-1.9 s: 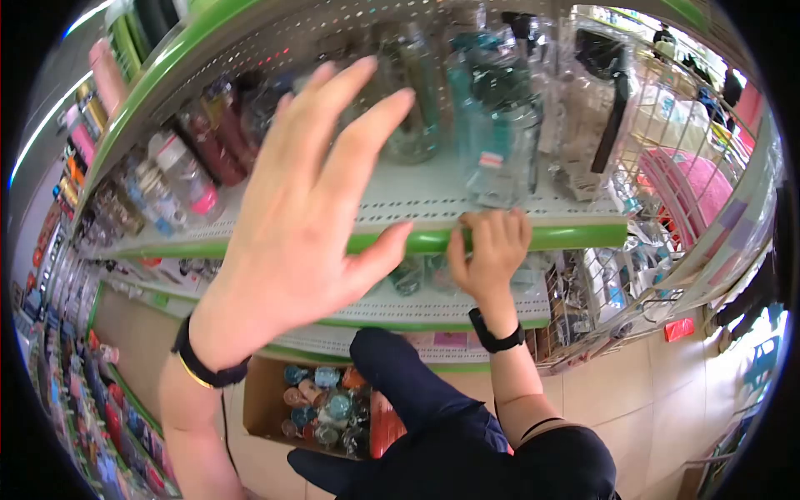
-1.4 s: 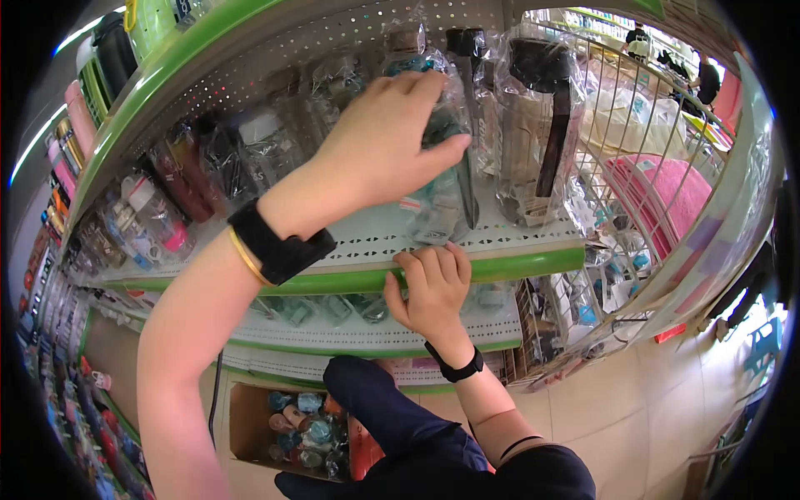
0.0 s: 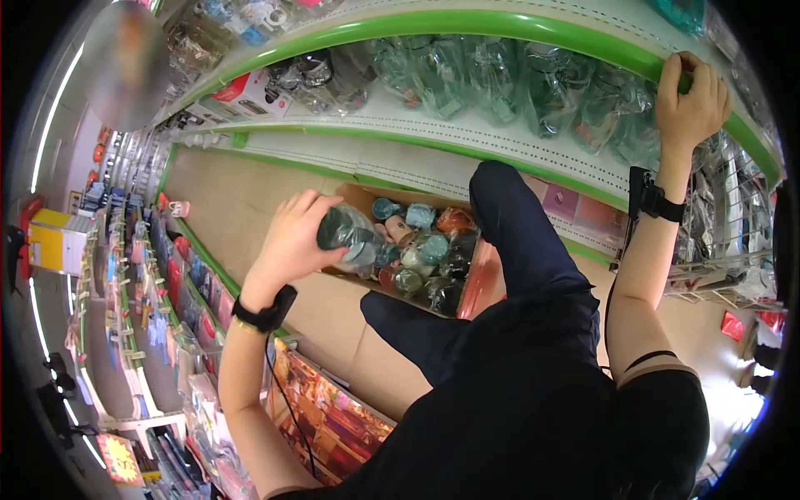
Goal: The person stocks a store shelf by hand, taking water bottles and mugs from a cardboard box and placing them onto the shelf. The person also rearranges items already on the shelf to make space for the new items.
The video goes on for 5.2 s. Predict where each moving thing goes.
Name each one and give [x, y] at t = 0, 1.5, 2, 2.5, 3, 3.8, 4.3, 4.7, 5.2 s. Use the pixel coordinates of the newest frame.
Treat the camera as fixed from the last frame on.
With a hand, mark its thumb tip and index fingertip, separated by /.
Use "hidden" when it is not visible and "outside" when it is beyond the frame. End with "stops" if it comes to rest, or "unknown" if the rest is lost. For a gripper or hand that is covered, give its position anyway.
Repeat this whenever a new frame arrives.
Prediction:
gray-green bottle with dark green lid: [352, 240] [417, 214] [418, 223] stops
clear bottle with black lid and strap: hidden hidden hidden hidden hidden [339, 217] [378, 228] [381, 229] [395, 241]
left hand: [339, 248]/[336, 205] [426, 234]/[418, 216] [398, 41]/[354, 4] unknown
right hand: [674, 56]/[678, 54] [684, 63]/[689, 69] [676, 65]/[683, 64] [671, 72]/[685, 64] [660, 71]/[674, 57] [671, 59]/[679, 58] [679, 61]/[687, 60] [690, 65]/[698, 68] [676, 63]/[683, 64]

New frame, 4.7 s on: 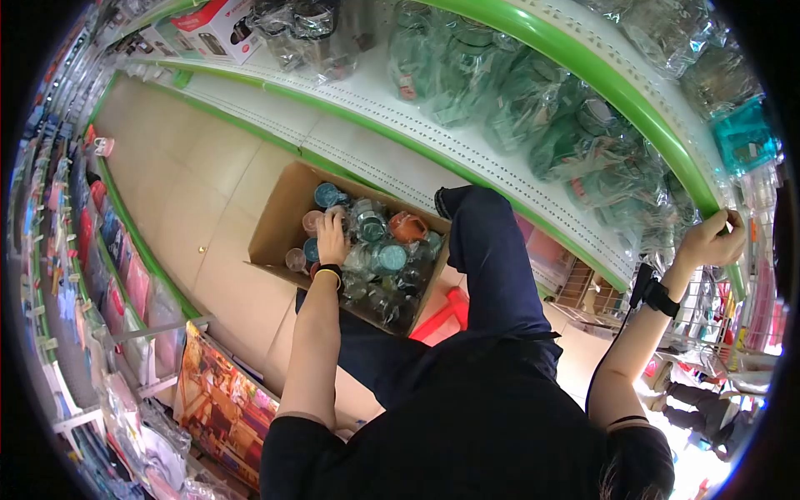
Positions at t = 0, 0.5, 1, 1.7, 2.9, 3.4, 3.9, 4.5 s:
clear bottle with black lid and strap: [335, 230] [347, 246] stops
smoky gray bottle with black lid: outside outside outside outside outside outside outside [335, 261]
left hand: [346, 240]/[339, 214] [368, 263]/[357, 230] outside unknown

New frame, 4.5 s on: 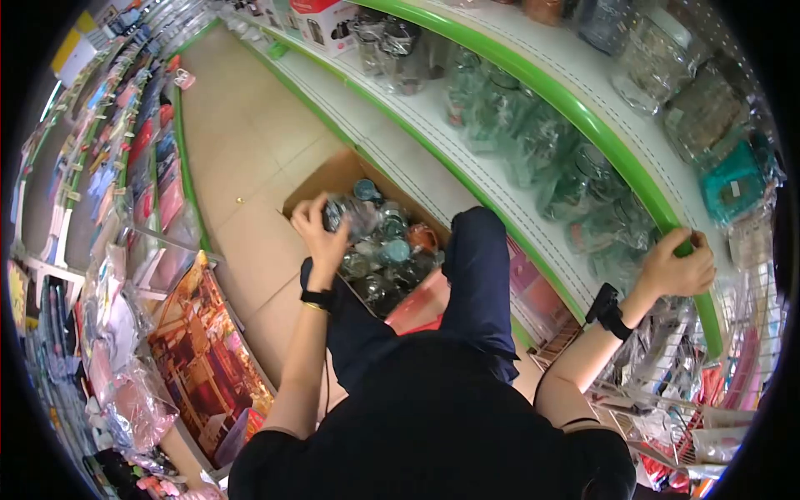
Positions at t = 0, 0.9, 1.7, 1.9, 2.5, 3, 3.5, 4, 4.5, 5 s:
smoky gray bottle with black lid: [350, 216] [372, 258] hidden hidden hidden hidden hidden hidden hidden hidden
clear bottle with white lid: [654, 62] [654, 62] [654, 62] [652, 66] [561, 8] [321, 251] [335, 223] [329, 240] stops
left hand: [344, 217]/[324, 196] [394, 287]/[398, 258] [691, 61]/[692, 18] [691, 68]/[685, 30] [571, 22]/outside [321, 240]/[301, 225] [350, 231]/[352, 212] [358, 250]/[353, 251] [342, 193]/[329, 174] unknown

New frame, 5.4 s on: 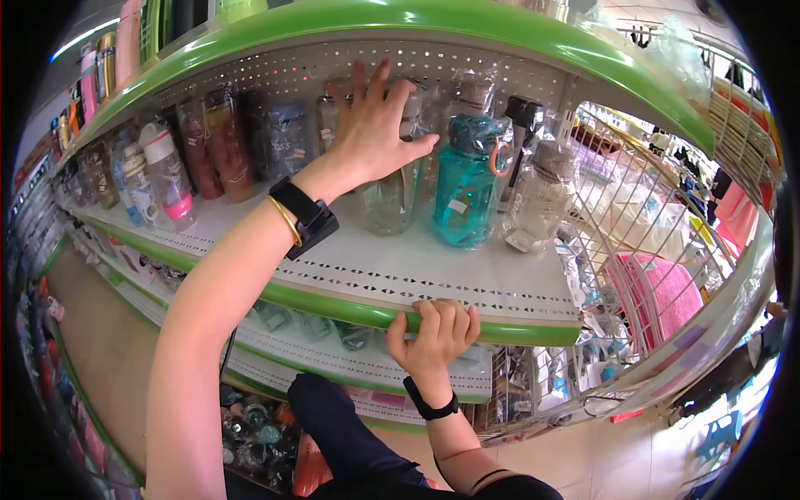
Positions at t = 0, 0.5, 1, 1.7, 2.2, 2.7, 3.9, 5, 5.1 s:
olive-tinted clear bottle: [391, 169] [352, 200] [121, 335] [217, 409] [259, 418] [267, 416] stops
teal bottle with orange loop: [468, 182] [468, 182] [468, 182] [468, 182] [468, 182] [468, 182] [466, 196] [164, 407] [178, 431]
left hand: [428, 139]/[404, 86] [344, 217]/[321, 155] [118, 437]/[99, 443] [218, 412]/[203, 403] [274, 431]/[269, 417] [308, 442]/[299, 412] [486, 187]/[485, 123] [177, 421]/[156, 421] [188, 440]/[170, 439]
right hand: [405, 314]/[418, 305] [406, 316]/[419, 305] [413, 304]/[426, 300] [402, 304]/[425, 297] [410, 302]/[425, 299] [409, 308]/[420, 303] [404, 314]/[418, 305] [411, 300]/[425, 299] [413, 298]/[425, 294]

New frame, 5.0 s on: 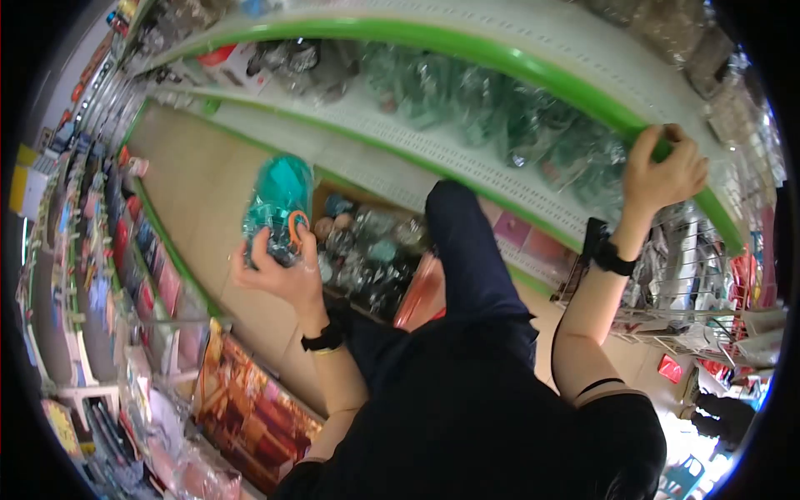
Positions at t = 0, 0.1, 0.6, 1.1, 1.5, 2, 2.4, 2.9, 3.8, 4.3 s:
teal bottle with orange loop: [280, 209] [287, 243] [318, 261] [318, 260] [326, 263] stops
clear bottle with taupe lid: [735, 119] [735, 119] [735, 119] [735, 119] [735, 119] [735, 119] [735, 119] [736, 111] [736, 112] [434, 36]
left hand: [297, 227]/[266, 231] [298, 255]/[274, 256] [332, 261]/[318, 256] [343, 273]/[331, 253] [349, 286]/[333, 247] [348, 267]/[298, 227] [542, 37]/outside unknown

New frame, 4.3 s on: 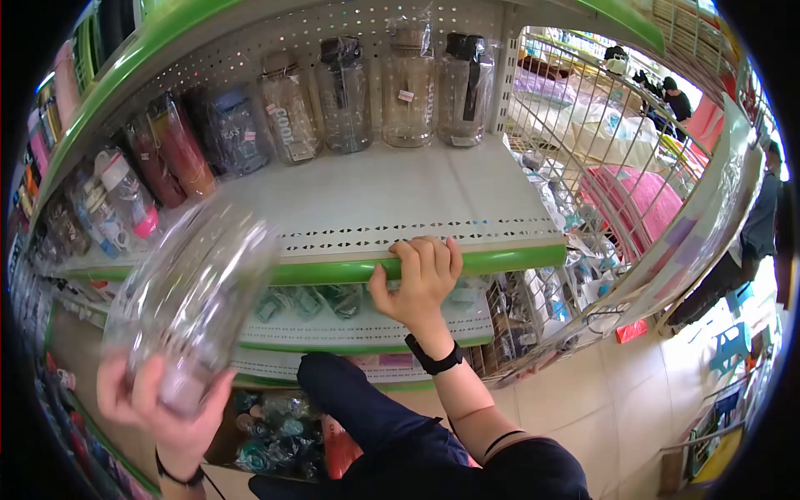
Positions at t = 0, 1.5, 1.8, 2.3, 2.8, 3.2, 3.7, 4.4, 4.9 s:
clear bottle with taupe lid: [194, 300] [259, 428] [268, 416] stops
brown-tinted bottle with 'cool' lettering: [290, 107] [290, 107] [290, 107] [290, 107] [290, 107] [290, 107] [289, 115] [272, 122] [190, 164]
left hand: [208, 377]/[145, 359] [267, 438]/[256, 423] [294, 437]/[270, 413] [306, 432]/[289, 410] [165, 322]/[121, 287] [255, 122]/[254, 68] [291, 75]/[268, 54] [277, 100]/[246, 73] [194, 189]/[155, 164]
right hand: [383, 262]/[397, 247] [386, 245]/[401, 238] [388, 243]/[401, 238] [386, 247]/[398, 242] [387, 255]/[395, 246] stops

